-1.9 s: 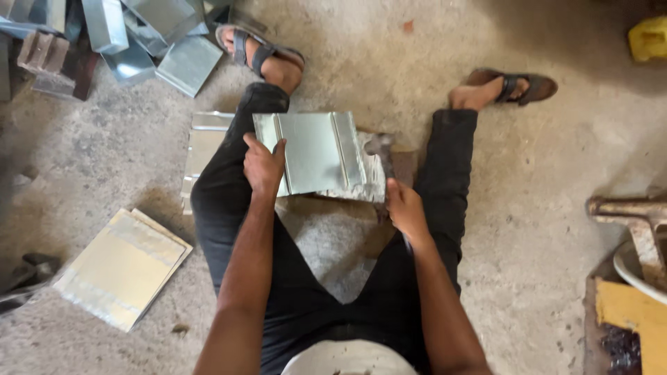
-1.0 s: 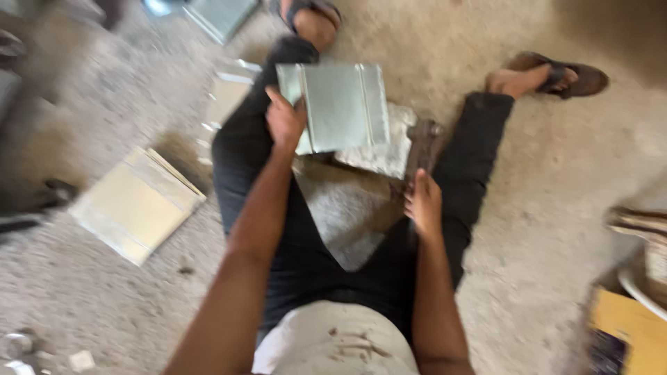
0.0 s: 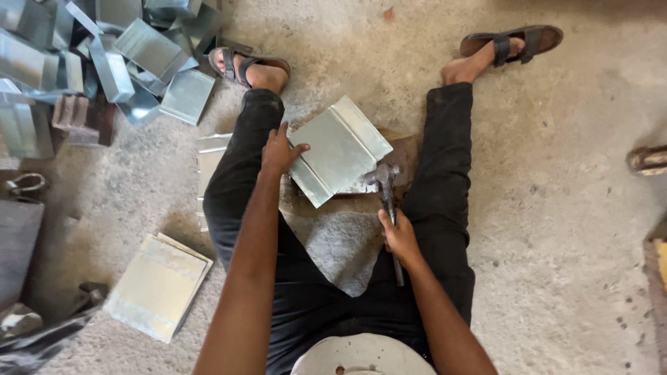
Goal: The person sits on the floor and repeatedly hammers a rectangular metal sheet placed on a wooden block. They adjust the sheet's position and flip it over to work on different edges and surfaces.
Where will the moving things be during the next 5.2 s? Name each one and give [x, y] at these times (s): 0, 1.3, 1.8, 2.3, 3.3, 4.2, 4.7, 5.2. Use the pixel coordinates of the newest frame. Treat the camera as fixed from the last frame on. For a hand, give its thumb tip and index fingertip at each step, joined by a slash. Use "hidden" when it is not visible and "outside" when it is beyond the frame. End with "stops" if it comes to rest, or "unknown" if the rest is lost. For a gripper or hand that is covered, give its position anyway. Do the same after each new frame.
ridged galvanized metal sheet: [336, 150] [332, 124] [331, 126] [331, 128] [324, 133] [319, 155] stops
ball-peen hammer: [389, 203] [406, 190] [373, 186] [370, 182] [403, 161] [394, 195] [398, 193] [386, 185]
left hand: [307, 146]/[279, 120] [315, 131]/[302, 128] [313, 134]/[298, 130] [312, 135]/[300, 131] [306, 140]/[292, 138] [310, 200]/[282, 186] [284, 147]/[260, 142] [292, 165]/[271, 166]
right hand: [381, 211]/[382, 217] [394, 213]/[385, 210] [366, 206]/[374, 200] [369, 192]/[376, 204] [394, 176]/[393, 187] [384, 195]/[387, 200] [383, 198]/[388, 200] [380, 199]/[376, 198]

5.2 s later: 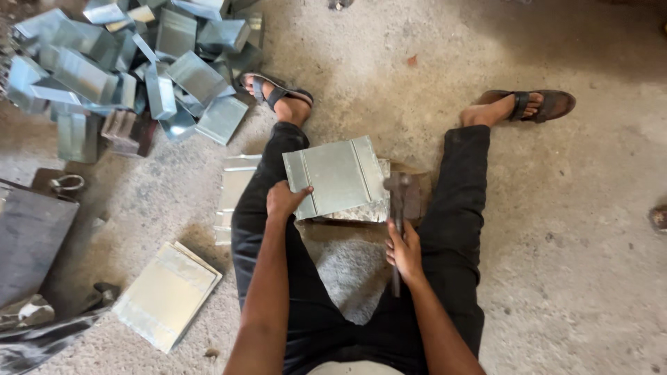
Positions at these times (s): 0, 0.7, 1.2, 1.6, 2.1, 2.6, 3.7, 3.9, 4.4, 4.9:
ridged galvanized metal sheet: [333, 177] [340, 174] [339, 176] [338, 177] [344, 176] [342, 172] [347, 181] [346, 181] [343, 180] [348, 187]
ball-peen hammer: [397, 214] [393, 228] [417, 204] [546, 327] [538, 278] [410, 182] [395, 217] [390, 195] [387, 213] [529, 283]
left hand: [309, 189]/[290, 188] [317, 175]/[302, 170] [320, 176]/[299, 169] [319, 175]/[300, 166] [323, 179]/[304, 172] [323, 176]/[304, 168] [325, 180]/[306, 172] [324, 180]/[305, 172] [321, 178]/[302, 170] [324, 181]/[305, 175]
right hand: [391, 226]/[387, 225] [381, 249]/[388, 256] [419, 232]/[411, 245] [464, 273]/[449, 256] [537, 302]/[467, 268] [420, 233]/[415, 251] [387, 243]/[392, 253] [409, 236]/[405, 254] [399, 235]/[399, 245] [439, 283]/[447, 250]

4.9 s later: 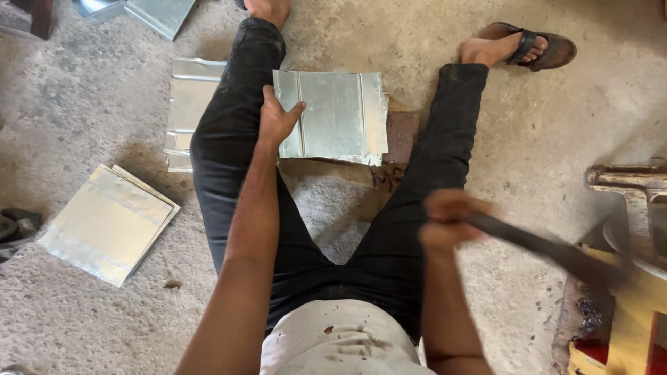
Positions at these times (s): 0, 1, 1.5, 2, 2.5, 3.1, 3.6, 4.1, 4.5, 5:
ridged galvanized metal sheet: [330, 115] [329, 124] [327, 123] [330, 128] [331, 125] [330, 127] [330, 128] [330, 127] [332, 135] [331, 135]
ball-peen hammer: [547, 250] [445, 125] [377, 152] [498, 211] [592, 231] [590, 190] [422, 110] [379, 135] [591, 222] [508, 111]
left hand: [303, 103]/[280, 93] [305, 109]/[277, 94] [303, 105]/[277, 87] [302, 112]/[279, 100] [303, 108]/[280, 95] [303, 111]/[280, 99] [301, 120]/[278, 107] [301, 119]/[275, 106] [303, 120]/[277, 109] [302, 121]/[278, 112]
right hand: [455, 242]/[457, 205] [446, 195]/[424, 195] [388, 182]/[377, 190] [425, 195]/[413, 188] [541, 235]/[507, 203] [557, 218]/[516, 193] [427, 178]/[408, 185] [390, 167]/[381, 180] [563, 227]/[540, 191] [483, 174]/[456, 172]

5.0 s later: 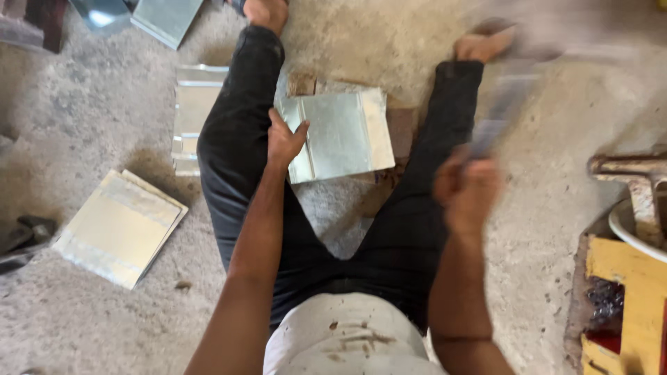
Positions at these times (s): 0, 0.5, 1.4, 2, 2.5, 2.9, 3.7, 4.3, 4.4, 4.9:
ridged galvanized metal sheet: [336, 134] [336, 140] [338, 134] [336, 138] [334, 143] [317, 79] [322, 91] [333, 111] [321, 106] [320, 93]
ball-peen hammer: [505, 99] [381, 123] [574, 147] [497, 78] [385, 117] [440, 137] [411, 152] [412, 148] [417, 149] [381, 149]
left hand: [306, 122]/[282, 115] [306, 121]/[279, 109] [309, 124]/[282, 112] [309, 125]/[282, 112] [305, 123]/[277, 110] [288, 110]/[264, 105] [294, 111]/[280, 111] [295, 88]/[275, 76] [283, 93]/[267, 87] [285, 95]/[268, 86]
right hand: [483, 164]/[457, 164] [393, 157]/[385, 173] [552, 178]/[518, 156] [484, 142]/[461, 146] [395, 157]/[391, 169] [423, 170]/[423, 184] [404, 175]/[402, 186] [404, 173]/[401, 185] [403, 178]/[403, 189] [388, 175]/[381, 188]

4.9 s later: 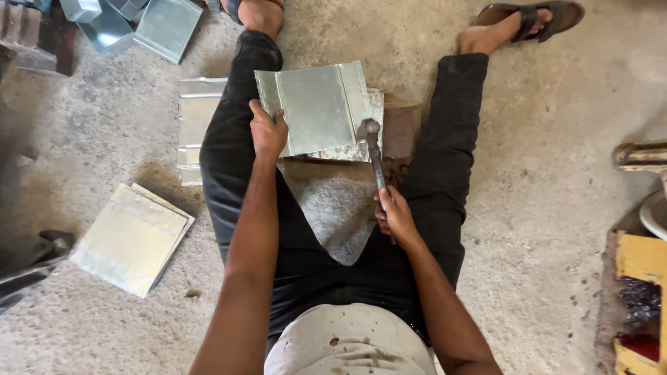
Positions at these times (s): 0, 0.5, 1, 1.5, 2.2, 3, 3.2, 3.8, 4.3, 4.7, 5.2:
ridged galvanized metal sheet: [315, 108] [319, 115] [314, 116] [317, 112] [313, 110] [312, 107] [315, 106] [328, 89] [312, 97] [315, 104] [318, 107]
ball-peen hammer: [376, 161] [455, 125] [418, 114] [395, 118] [383, 135] [391, 134] [393, 142] [512, 156] [377, 154] [599, 261] [509, 120]
left hand: [281, 112]/[264, 104] [282, 115]/[264, 101] [278, 116]/[260, 97] [279, 111]/[258, 91] [277, 111]/[263, 95] [274, 105]/[259, 88] [276, 108]/[262, 90] [295, 94]/[266, 72] [280, 104]/[262, 93] [281, 109]/[264, 97] [285, 107]/[267, 96]
right hand: [384, 188]/[378, 201] [436, 174]/[417, 180] [421, 151]/[404, 169] [393, 150]/[386, 170] [391, 158]/[385, 177] [402, 164]/[395, 182] [395, 175]/[388, 190] [451, 210]/[428, 204] [387, 188]/[381, 200] [583, 271]/[542, 225] [483, 194]/[450, 197]

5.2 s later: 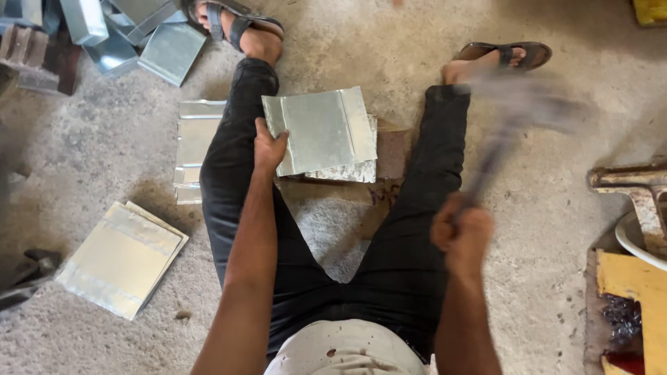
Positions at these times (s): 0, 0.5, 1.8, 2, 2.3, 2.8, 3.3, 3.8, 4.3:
ridged galvanized metal sheet: [318, 130] [318, 132] [323, 146] [327, 140] [326, 143] [327, 145] stops
ball-peen hammer: [500, 141] [378, 170] [375, 174] [532, 162] [426, 174] [578, 246] [543, 135] [387, 153] [398, 168]
left hand: [287, 130]/[270, 120] [288, 126]/[267, 111] [289, 134]/[268, 120] [291, 137]/[274, 128] [290, 138]/[272, 125] [292, 138]/[276, 126] [293, 139]/[276, 127] [292, 133]/[275, 118] [296, 141]/[277, 128]
right hand: [481, 208]/[450, 211] [392, 197]/[385, 211] [390, 203]/[383, 219] [497, 218]/[464, 210] [404, 208]/[397, 208] [533, 247]/[497, 215] [502, 195]/[473, 201] [400, 195]/[391, 210] [393, 202]/[390, 205]

